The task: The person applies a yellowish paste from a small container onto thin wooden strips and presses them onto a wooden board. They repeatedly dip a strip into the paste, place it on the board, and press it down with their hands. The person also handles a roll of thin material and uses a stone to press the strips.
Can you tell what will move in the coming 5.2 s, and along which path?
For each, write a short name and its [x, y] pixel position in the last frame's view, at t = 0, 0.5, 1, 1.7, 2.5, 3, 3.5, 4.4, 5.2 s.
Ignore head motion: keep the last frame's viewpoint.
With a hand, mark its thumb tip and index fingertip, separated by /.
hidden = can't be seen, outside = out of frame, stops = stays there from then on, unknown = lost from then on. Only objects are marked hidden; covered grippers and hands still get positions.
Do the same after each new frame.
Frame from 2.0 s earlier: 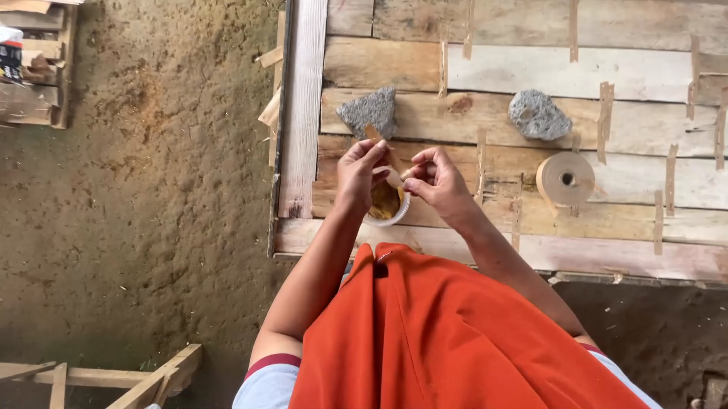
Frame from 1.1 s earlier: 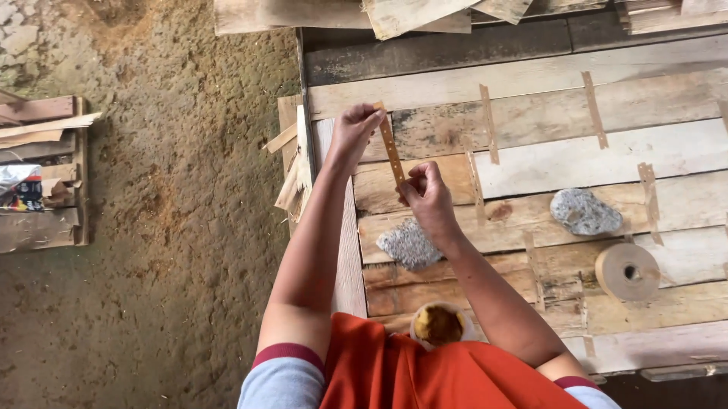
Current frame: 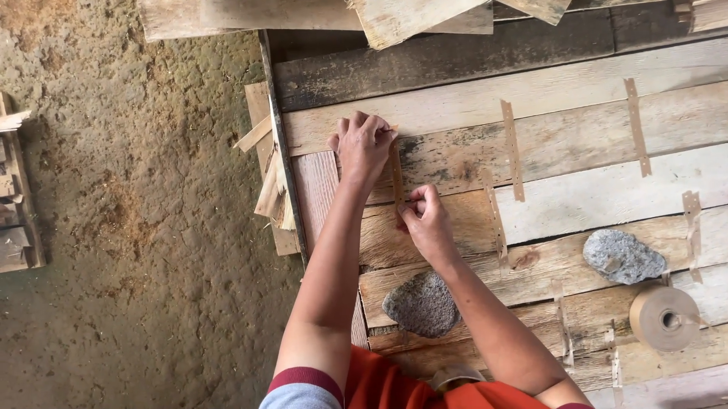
left hand: [394, 136]/[384, 132] [390, 132]/[379, 123] [398, 156]/[398, 132] [402, 173]/[397, 133] [405, 185]/[398, 131] [407, 181]/[393, 126] [404, 180]/[383, 122] [399, 153]/[391, 121] [403, 161]/[397, 129]
right hand: [400, 208]/[409, 200] [400, 207]/[408, 198] [400, 206]/[409, 199] [401, 208]/[411, 200] [397, 208]/[413, 197] [402, 159]/[437, 133] [385, 133]/[430, 92] [394, 148]/[427, 80] [397, 205]/[413, 141]

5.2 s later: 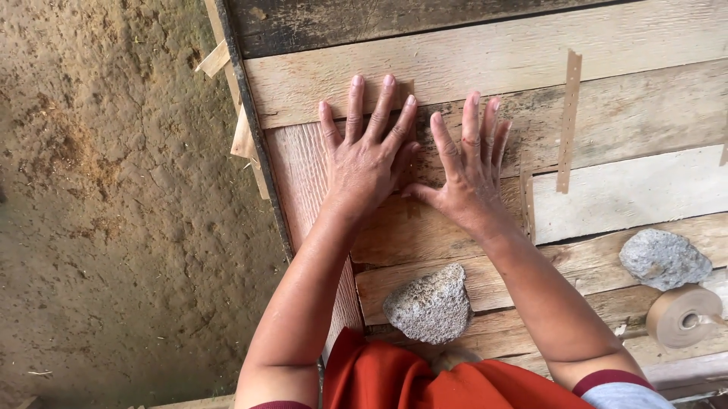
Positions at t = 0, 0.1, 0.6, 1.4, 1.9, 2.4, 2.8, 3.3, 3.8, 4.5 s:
plastic cup with yellowish contents: [457, 358] [457, 358] [457, 358] [457, 358] [457, 358] [457, 358] [457, 358] [457, 358] [464, 369] [507, 390]
left hand: [418, 145]/[414, 98] [416, 144]/[414, 99] [406, 141]/[410, 94] [401, 142]/[399, 91] [418, 143]/[413, 96] [418, 143]/[411, 96] [407, 140]/[407, 94] [410, 386]/[421, 374] outside/[445, 392] [476, 404]/[467, 385]
right hand: [404, 193]/[435, 117] [405, 198]/[434, 126] [404, 164]/[453, 90] [397, 109]/[471, 9] [393, 171]/[451, 99] [403, 216]/[440, 142] [407, 226]/[449, 141] [497, 344]/[510, 327] [495, 381]/[495, 357] [545, 402]/[559, 373]

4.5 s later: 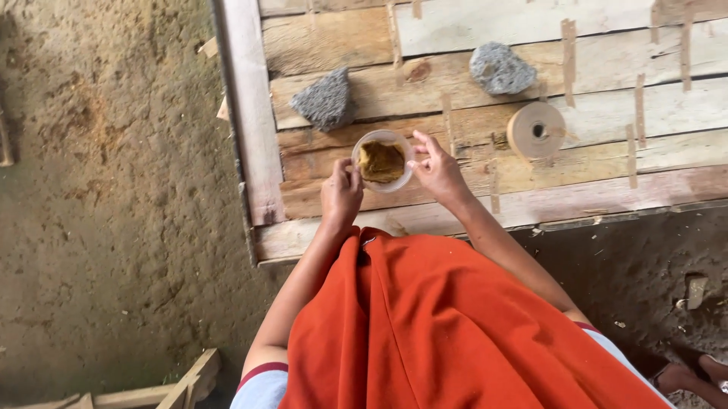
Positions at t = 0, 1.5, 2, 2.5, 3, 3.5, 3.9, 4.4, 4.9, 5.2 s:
plastic cup with yellowish contents: [382, 160] [427, 143] stops
roll of brown paper tape: [536, 131] [453, 119] [418, 106] [400, 107] [403, 114] [384, 117] [415, 123] [369, 118] [415, 123] [405, 120]
long perforated paper tape strip: hidden hidden [503, 134] [527, 142] [488, 160] [531, 155] [604, 191] [591, 148] [584, 127] [570, 115]
left hand: [355, 168]/[353, 162] [465, 117]/[459, 114] [423, 99]/[424, 94] [409, 120]/[401, 90] [407, 130]/[404, 102] [383, 135]/[383, 105] [421, 139]/[420, 117] [365, 136]/[357, 112] [422, 137]/[404, 108] [407, 136]/[392, 111]
right hand: [410, 165]/[415, 131] [533, 144]/[551, 111] [539, 139]/[549, 127] [554, 138]/[573, 117] [503, 162]/[507, 148] [579, 142]/[590, 124] [472, 179]/[478, 155] [543, 156]/[546, 138] [467, 167]/[473, 141] [472, 159]/[475, 142]

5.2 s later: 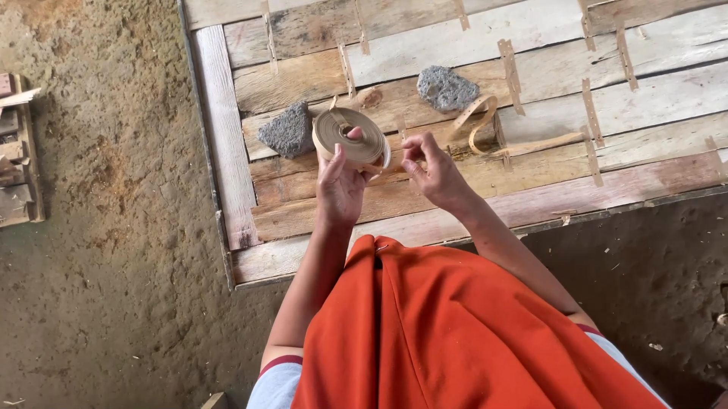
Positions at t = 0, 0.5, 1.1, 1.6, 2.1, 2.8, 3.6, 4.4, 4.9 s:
plastic cup with yellowish contents: [377, 158] [377, 158] [377, 158] [377, 158] [377, 158] [377, 158] [377, 158] [357, 157] [301, 183]
roll of brown paper tape: [349, 137] [325, 134] [357, 134] [359, 138] [310, 128] [352, 135] [378, 145] [415, 196] [415, 196]
long perforated paper tape strip: [478, 114] [480, 109] [481, 130] [512, 130] [514, 121] [518, 141] [533, 138] [459, 103] [415, 108]
left hand: [339, 147]/[329, 129] [316, 144]/[305, 127] [357, 140]/[337, 120] [352, 142]/[337, 126] [290, 140]/[289, 125] [349, 145]/[332, 125] [367, 160]/[366, 154] [339, 173]/[329, 170] [279, 193]/[279, 182]
right hand: [404, 164]/[404, 148] [440, 151]/[444, 137] [381, 171]/[391, 145] [395, 163]/[396, 145] [444, 149]/[453, 135] [376, 164]/[380, 142] [483, 119]/[496, 109] [377, 168]/[374, 147] [324, 143]/[310, 140]

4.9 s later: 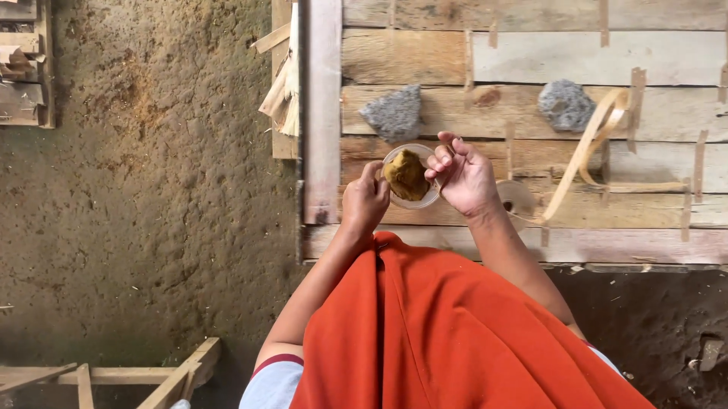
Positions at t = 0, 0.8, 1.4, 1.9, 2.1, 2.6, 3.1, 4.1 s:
plastic cup with yellowish contents: [411, 175] [341, 168] [320, 106] [330, 95] stops
long perforated paper tape strip: [589, 134] [534, 158] [502, 144] [362, 94] [340, 86] [401, 134] [410, 134] [415, 140]
left hand: [384, 180]/[382, 167] [303, 171]/[302, 145] [283, 105]/[287, 77] [249, 97]/[284, 40] [244, 86]/[272, 85] [278, 92]/[284, 110] [288, 83]/[305, 62] [297, 90]/[299, 84]
right hand: [456, 142]/[441, 134] [376, 172]/[388, 143] [334, 124]/[349, 109] [242, 43]/[261, 26] [251, 14]/outside [371, 60]/[367, 21] [403, 91]/[427, 46] [308, 87]/[337, 87]

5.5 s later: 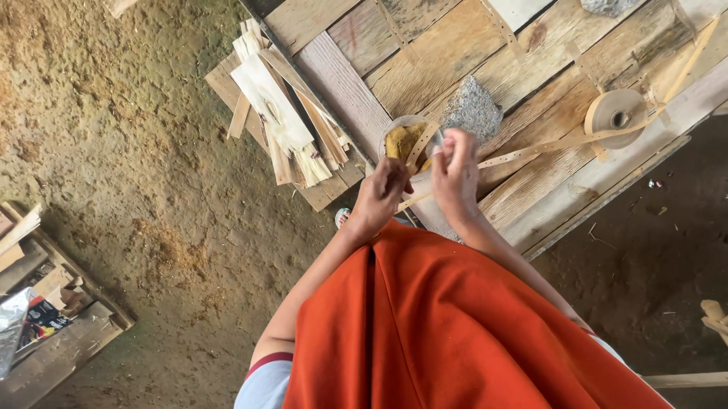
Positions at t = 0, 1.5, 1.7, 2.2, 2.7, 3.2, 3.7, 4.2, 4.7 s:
plastic cup with yellowish contents: [411, 145] [411, 145] [411, 145] [411, 145] [411, 144] [411, 142] [414, 20] [409, 23] [409, 23]
long perforated paper tape strip: [563, 143] [558, 135] [551, 141] [565, 133] [579, 127] [552, 93] [522, 40] [520, 93] [517, 98]
left hand: [402, 174]/[410, 170] [393, 186]/[392, 186] [398, 204]/[393, 208] [390, 182]/[397, 179] [403, 142]/[422, 146] [399, 120]/[388, 99] [376, 32]/[371, 23] [288, 72]/[282, 22] [307, 71]/[291, 27]
right hand: [441, 146]/[446, 136] [405, 174]/[402, 131] [407, 179]/[402, 134] [409, 171]/[420, 124] [437, 109]/[418, 107] [431, 22]/[435, 21] outside [305, 40]/[312, 48] [311, 38]/[315, 47]

